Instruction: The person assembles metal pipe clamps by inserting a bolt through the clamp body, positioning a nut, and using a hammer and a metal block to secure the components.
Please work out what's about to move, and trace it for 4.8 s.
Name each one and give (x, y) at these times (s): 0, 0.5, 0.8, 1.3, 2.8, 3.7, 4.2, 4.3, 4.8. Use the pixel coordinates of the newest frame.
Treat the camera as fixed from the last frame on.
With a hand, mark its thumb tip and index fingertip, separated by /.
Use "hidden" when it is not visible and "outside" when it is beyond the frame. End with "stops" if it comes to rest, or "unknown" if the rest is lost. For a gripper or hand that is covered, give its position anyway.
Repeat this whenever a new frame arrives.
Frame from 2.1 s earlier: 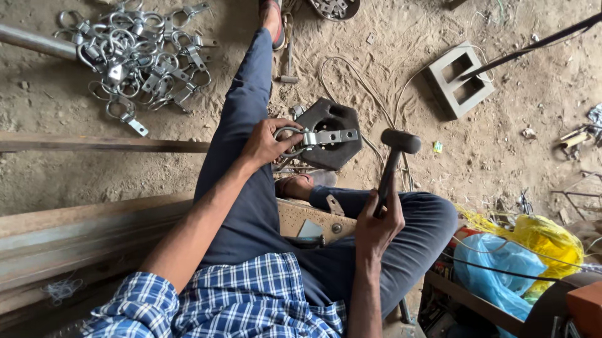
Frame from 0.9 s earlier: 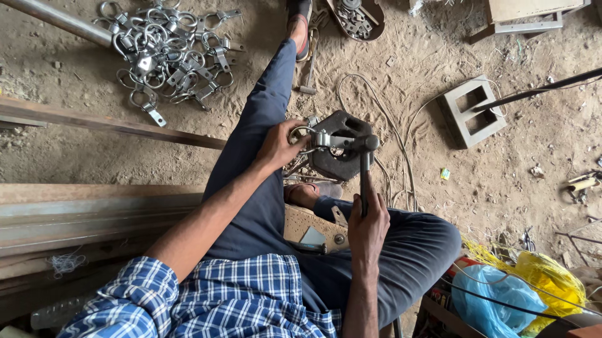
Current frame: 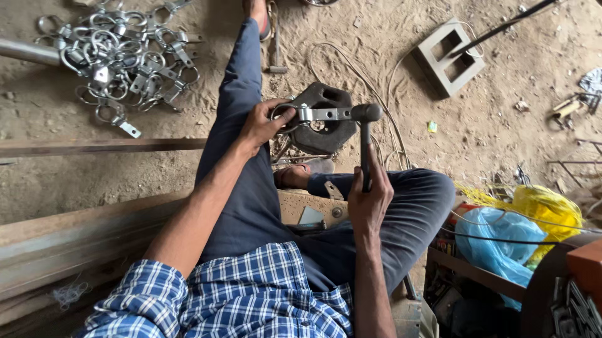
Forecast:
steel ring clamp with flat strap: (305, 115) (303, 116) (305, 114) (308, 117) (300, 117) (307, 121) (302, 141) (293, 125) (302, 114)
metal-handled hammer: (365, 139) (362, 125) (383, 138) (396, 137) (350, 130) (378, 149) (365, 145) (362, 145) (368, 138)
left hand: (294, 115)/(293, 105) (287, 113)/(285, 106) (288, 113)/(289, 109) (290, 112)/(291, 111) (277, 103)/(278, 121) (296, 134)/(286, 101) (294, 126)/(288, 136) (289, 117)/(290, 121) (282, 110)/(283, 113)
right hand: (361, 166)/(373, 144) (358, 153)/(366, 131) (374, 160)/(393, 142) (379, 160)/(401, 143) (359, 163)/(366, 140) (364, 183)/(383, 156) (361, 168)/(374, 151) (360, 169)/(372, 150) (365, 165)/(375, 147)

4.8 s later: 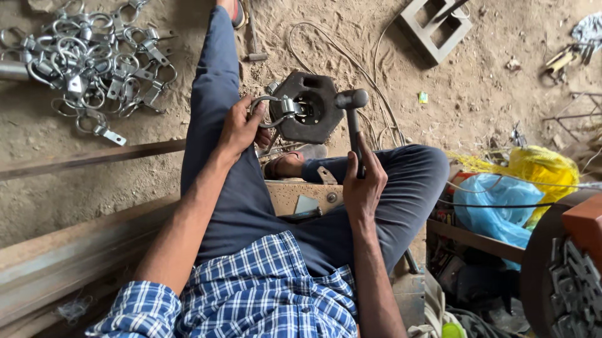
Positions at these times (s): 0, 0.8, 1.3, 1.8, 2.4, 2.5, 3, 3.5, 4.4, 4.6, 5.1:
steel ring clamp with flat strap: (285, 107) (335, 101) (283, 117) (284, 115) (282, 114) (282, 114) (280, 118) (286, 134) (306, 114) (291, 115) (280, 122)
metal-handled hammer: (354, 125) (364, 129) (344, 130) (370, 120) (389, 110) (408, 113) (329, 138) (365, 130) (363, 129) (363, 129) (374, 116)
left hand: (263, 106)/(265, 108) (307, 85)/(316, 91) (257, 112)/(265, 117) (257, 110)/(265, 118) (254, 110)/(264, 118) (254, 110)/(263, 117) (258, 116)/(258, 110) (264, 120)/(263, 123) (281, 110)/(290, 105) (266, 113)/(276, 115) (247, 115)/(264, 117)
right hand: (354, 153)/(362, 133) (358, 154)/(372, 137) (344, 156)/(352, 136) (356, 149)/(363, 130) (378, 148)/(395, 126) (387, 151)/(409, 130) (336, 161)/(341, 141) (356, 156)/(372, 138) (355, 157)/(371, 139) (355, 157)/(370, 139) (373, 152)/(381, 131)

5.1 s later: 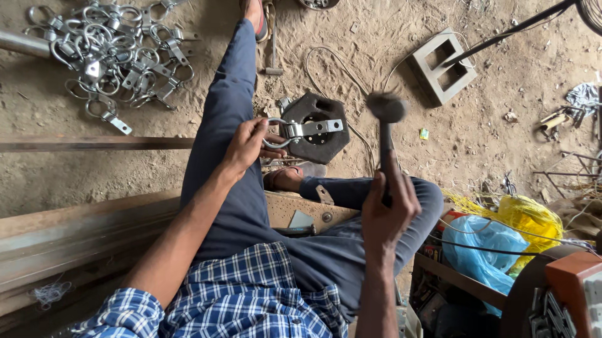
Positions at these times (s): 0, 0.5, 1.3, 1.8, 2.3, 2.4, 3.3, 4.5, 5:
steel ring clamp with flat strap: (293, 131) (296, 131) (284, 123) (280, 114) (280, 114) (279, 114) (272, 119) hidden hidden
metal-handled hammer: (386, 138) (329, 153) (354, 151) (342, 179) (339, 188) stops
left hand: (264, 119)/(279, 123) (275, 124)/(286, 126) (276, 121)/(275, 124) (270, 119)/(264, 120) (270, 120)/(266, 120) (270, 119)/(266, 120) (266, 122)/(263, 118) unknown
right hand: (382, 172)/(393, 153) (333, 180)/(337, 158) (353, 175)/(363, 158) (352, 205)/(361, 187) (342, 185)/(368, 159) (341, 158)/(358, 136) (313, 140)/(311, 142) outside (567, 337)/(581, 337)

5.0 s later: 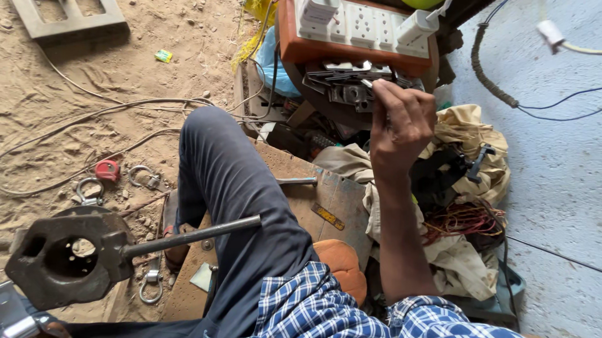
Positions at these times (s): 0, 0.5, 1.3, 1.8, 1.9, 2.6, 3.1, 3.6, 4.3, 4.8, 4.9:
steel ring clamp with flat strap: hidden (20, 332) (47, 316) (62, 309) (66, 303) (74, 310) (69, 305) (63, 307) (75, 308) (84, 297) (82, 294)
metal-handled hammer: (171, 241) (171, 241) (171, 241) (146, 242) (142, 225) (118, 207) (108, 193) (93, 265) (74, 302) (48, 317) (49, 312)
right hand: (374, 93)/(375, 84) (363, 109)/(363, 98) (192, 210)/(174, 194) (155, 249)/(140, 231) (147, 238)/(150, 226) (103, 234)/(104, 211) (100, 204)/(101, 197) (90, 265)/(75, 256) (106, 303)/(56, 303) (88, 311)/(26, 321) (87, 307)/(27, 315)

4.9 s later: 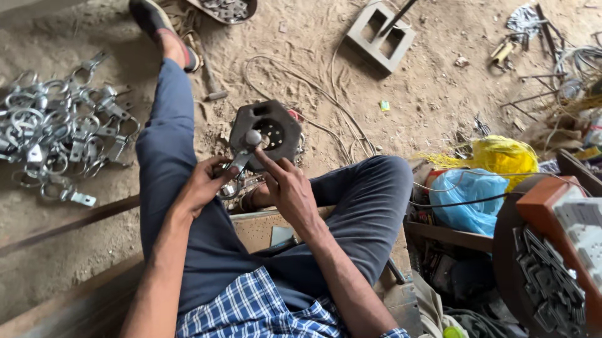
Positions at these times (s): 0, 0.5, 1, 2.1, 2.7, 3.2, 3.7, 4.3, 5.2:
steel ring clamp with flat strap: (237, 164) (236, 168) (235, 171) (238, 169) (234, 169) (239, 166) (232, 170) (233, 169) (182, 142)
metal-handled hammer: (262, 157) (268, 161) (254, 173) (256, 170) (251, 175) (256, 176) (247, 177) (250, 176) (267, 174)
left hand: (237, 171)/(237, 166) (239, 174)/(238, 173) (239, 176)/(239, 171) (240, 174)/(239, 168) (239, 173)/(237, 174) (243, 173)/(238, 179) (238, 173)/(237, 171) (239, 174)/(238, 172) (170, 145)/(179, 147)
right hand: (267, 176)/(258, 147) (269, 176)/(261, 151) (263, 183)/(254, 158) (264, 179)/(255, 156) (263, 185)/(250, 161) (261, 183)/(253, 160) (255, 187)/(245, 162) (257, 186)/(249, 162) (273, 183)/(272, 157)

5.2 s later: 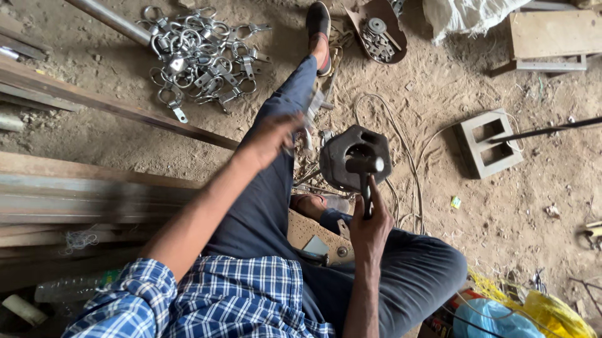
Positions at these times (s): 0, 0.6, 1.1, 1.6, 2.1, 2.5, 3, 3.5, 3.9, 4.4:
metal-handled hammer: (365, 185) (419, 215) (418, 227) (434, 228) (418, 232) (412, 242) (394, 239) (386, 228) (384, 217) (377, 188)
hexagonal metal block with holes: (356, 159) (369, 158) (373, 149) (386, 152) (381, 154) (359, 166) (338, 168) (341, 163) (339, 156) (338, 158)
left hand: (298, 117)/(299, 122) (342, 138)/(324, 120) (339, 137)/(332, 129) (347, 134)/(335, 139) (349, 137)/(335, 137) (338, 152)/(341, 127) (344, 146)/(366, 128) (337, 160)/(318, 133) (330, 147)/(324, 119) (329, 152)/(329, 123)
right hand: (360, 195)/(373, 174) (418, 212)/(417, 210) (433, 216)/(424, 218) (445, 220)/(435, 224) (435, 222)/(425, 218) (427, 232)/(417, 232) (409, 225)/(398, 226) (396, 213)/(385, 213) (388, 200)/(384, 201) (358, 178)/(370, 175)

